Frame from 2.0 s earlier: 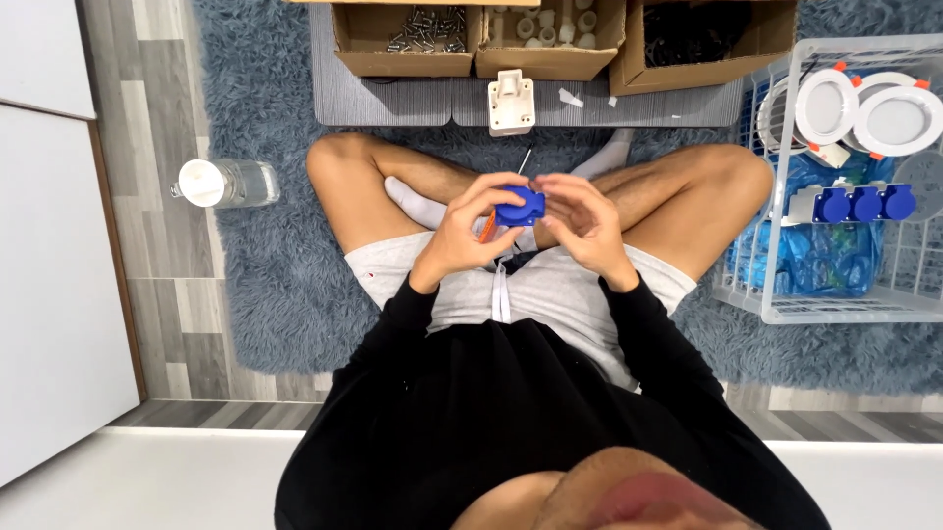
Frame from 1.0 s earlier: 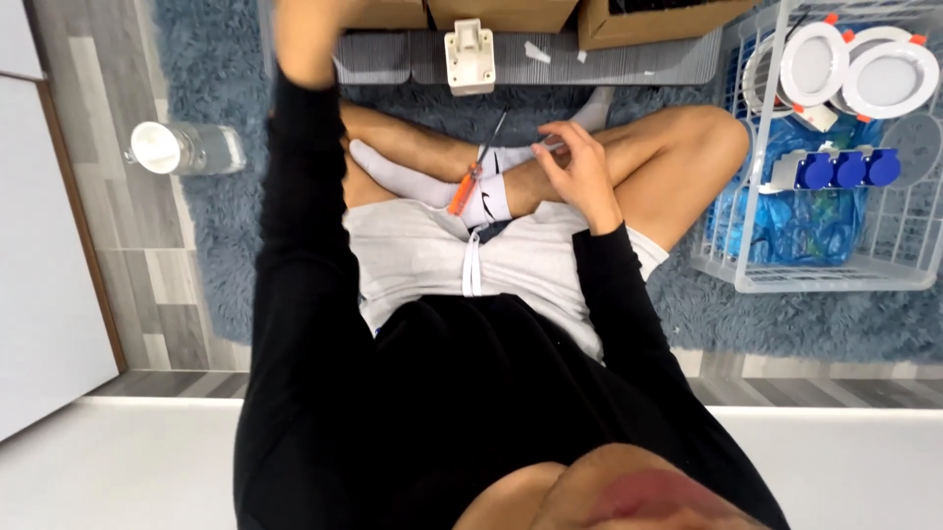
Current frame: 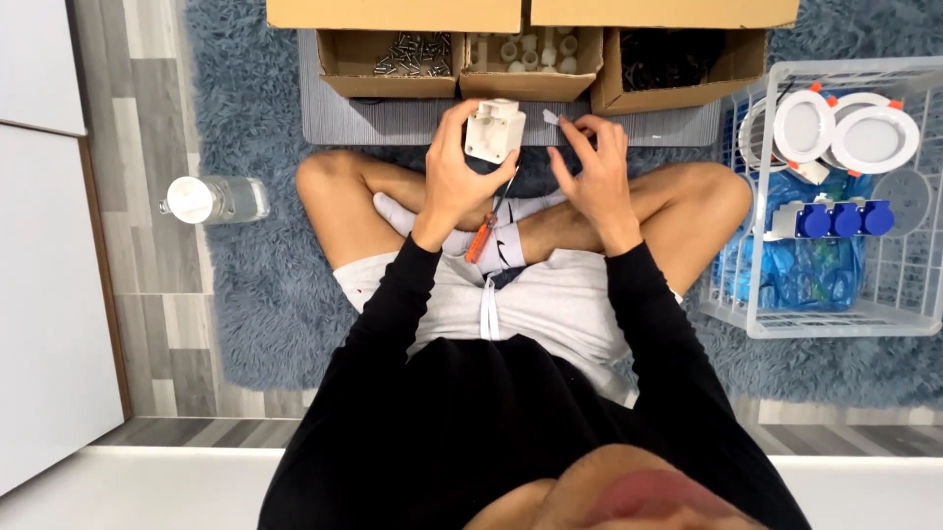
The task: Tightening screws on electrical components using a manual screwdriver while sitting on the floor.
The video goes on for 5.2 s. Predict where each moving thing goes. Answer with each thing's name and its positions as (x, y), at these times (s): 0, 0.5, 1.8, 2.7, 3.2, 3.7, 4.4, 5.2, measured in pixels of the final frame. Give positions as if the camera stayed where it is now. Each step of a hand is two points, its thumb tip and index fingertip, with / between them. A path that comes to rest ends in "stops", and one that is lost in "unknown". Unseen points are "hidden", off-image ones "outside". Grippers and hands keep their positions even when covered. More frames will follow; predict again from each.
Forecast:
left hand: (512, 154)/(479, 100) (518, 150)/(500, 115) (519, 160)/(507, 119) unknown
right hand: (553, 148)/(560, 120) (559, 146)/(562, 142) (561, 141)/(556, 127) unknown

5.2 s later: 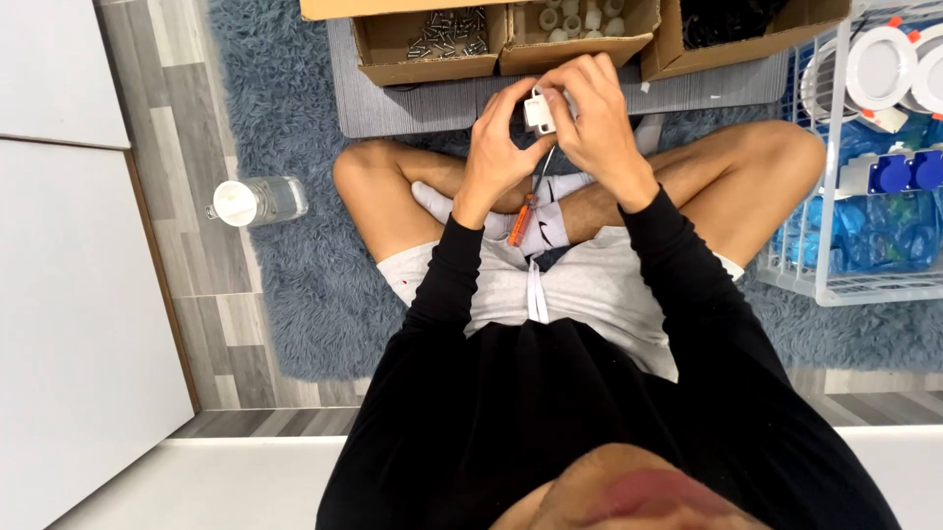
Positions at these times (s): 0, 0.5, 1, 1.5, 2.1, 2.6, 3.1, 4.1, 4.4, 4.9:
white plastic socket housing: (542, 112) (550, 108) (550, 107) (549, 106) (551, 117) (529, 151) (550, 179) (534, 189) stops
left hand: (551, 140)/(533, 83) (562, 141)/(537, 84) (561, 140)/(536, 85) (562, 142)/(536, 85) (563, 143)/(551, 82) (537, 161)/(523, 125) (557, 214)/(543, 150) (535, 213)/(533, 170) (539, 215)/(531, 158) (536, 211)/(527, 160)
right hand: (551, 94)/(542, 88) (571, 118)/(565, 114) (577, 125)/(570, 121) (580, 123)/(572, 116) (600, 109)/(595, 102) (584, 114)/(580, 111) (553, 185)/(555, 149) (547, 211)/(548, 159) (550, 205)/(551, 158) (556, 197)/(554, 156)

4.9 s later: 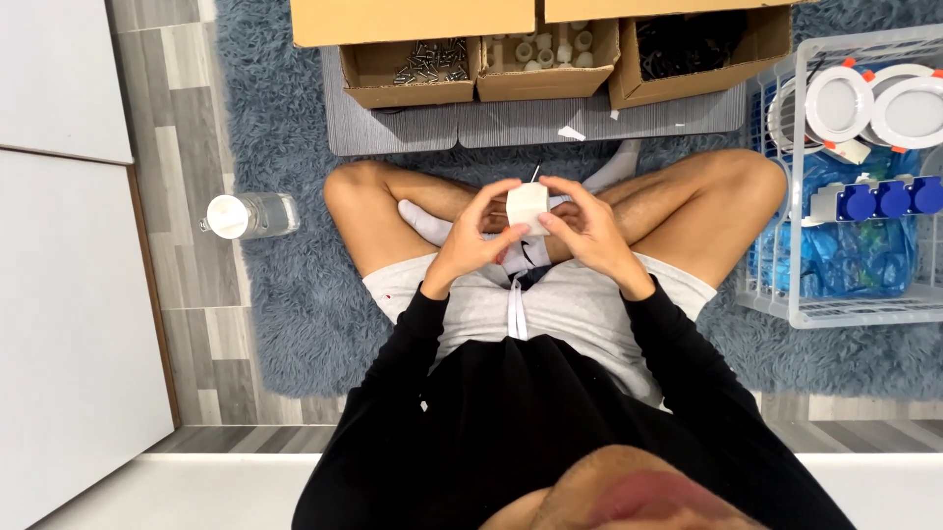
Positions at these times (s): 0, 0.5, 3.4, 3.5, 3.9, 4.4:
left hand: (525, 231)/(518, 183) (529, 237)/(523, 190) (531, 214)/(527, 194) (535, 211)/(528, 194) (540, 216)/(533, 200) (540, 217)/(534, 201)

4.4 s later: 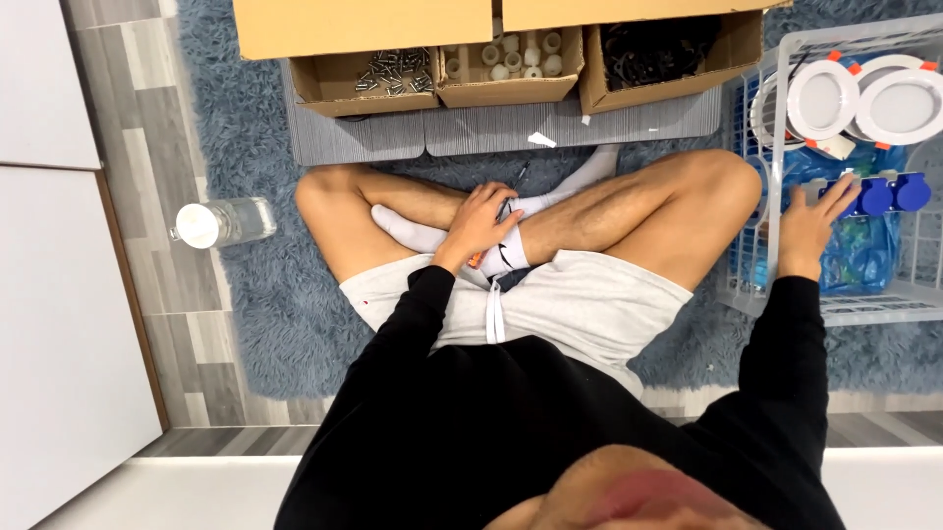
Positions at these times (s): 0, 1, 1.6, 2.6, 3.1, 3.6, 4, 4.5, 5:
white socket with blue cover: (832, 196) (863, 183) (487, 151) (476, 132) stops
left hand: (519, 213)/(514, 197) (515, 217)/(514, 199) (496, 171)/(489, 128) (466, 133)/(474, 111) (475, 129)/(469, 118) (466, 133)/(478, 114) (489, 118)/(456, 138) (470, 130)/(458, 121) (462, 146)/(464, 112)
right hand: (792, 195)/(797, 180) (852, 193)/(888, 166) (494, 176)/(504, 144) (531, 146)/(531, 133) (494, 153)/(501, 109) (482, 150)/(485, 110) stops

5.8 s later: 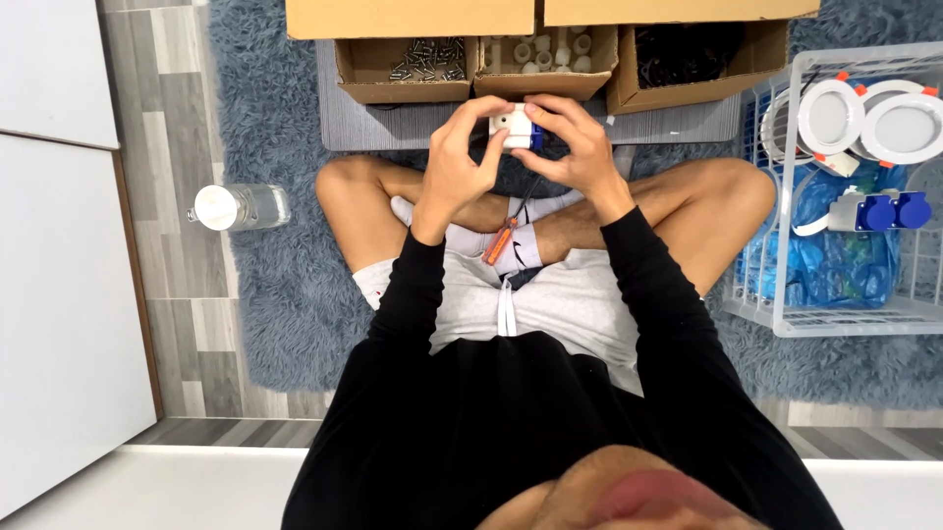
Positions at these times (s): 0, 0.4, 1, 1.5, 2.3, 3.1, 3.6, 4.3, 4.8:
orange-handled screwdriver: (513, 222) (513, 222) (513, 222) (513, 222) (513, 222) (562, 197) (666, 194) (660, 165) (654, 160)
left hand: (504, 134)/(503, 105) (524, 131)/(501, 111) (532, 119)/(531, 99) (555, 109)/(556, 91) (543, 146)/(534, 106) stops
right hand: (517, 150)/(525, 108) (521, 150)/(525, 109) (521, 151)/(526, 116) (525, 149)/(530, 113) (505, 247)/(512, 224) (556, 206)/(561, 197) (713, 197)/(722, 188) (723, 170)/(732, 162) (716, 163)/(724, 155)

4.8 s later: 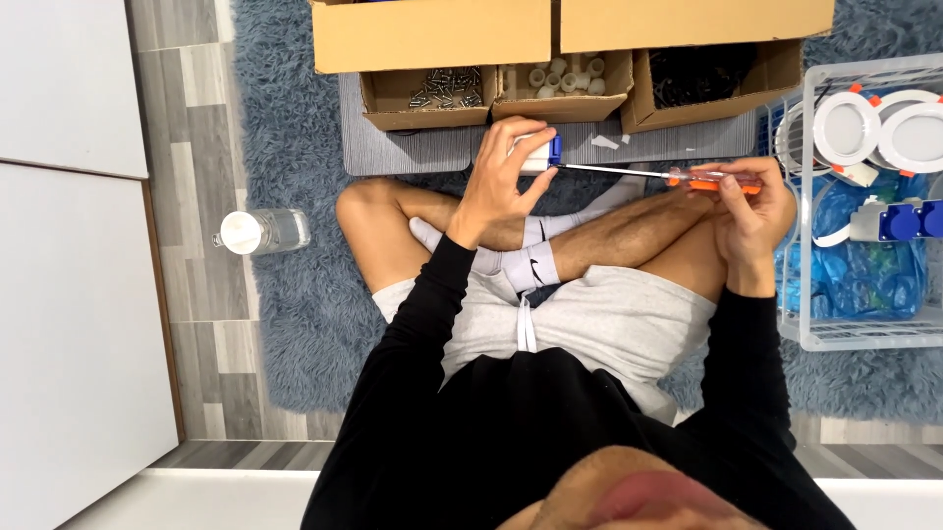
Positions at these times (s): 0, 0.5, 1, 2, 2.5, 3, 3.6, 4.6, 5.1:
right hand: (725, 178)/(733, 170) (712, 170)/(714, 170) (715, 165)/(692, 171) (693, 190)/(705, 167) (693, 192)/(707, 169) (697, 188)/(711, 163) (705, 180)/(709, 158) stops

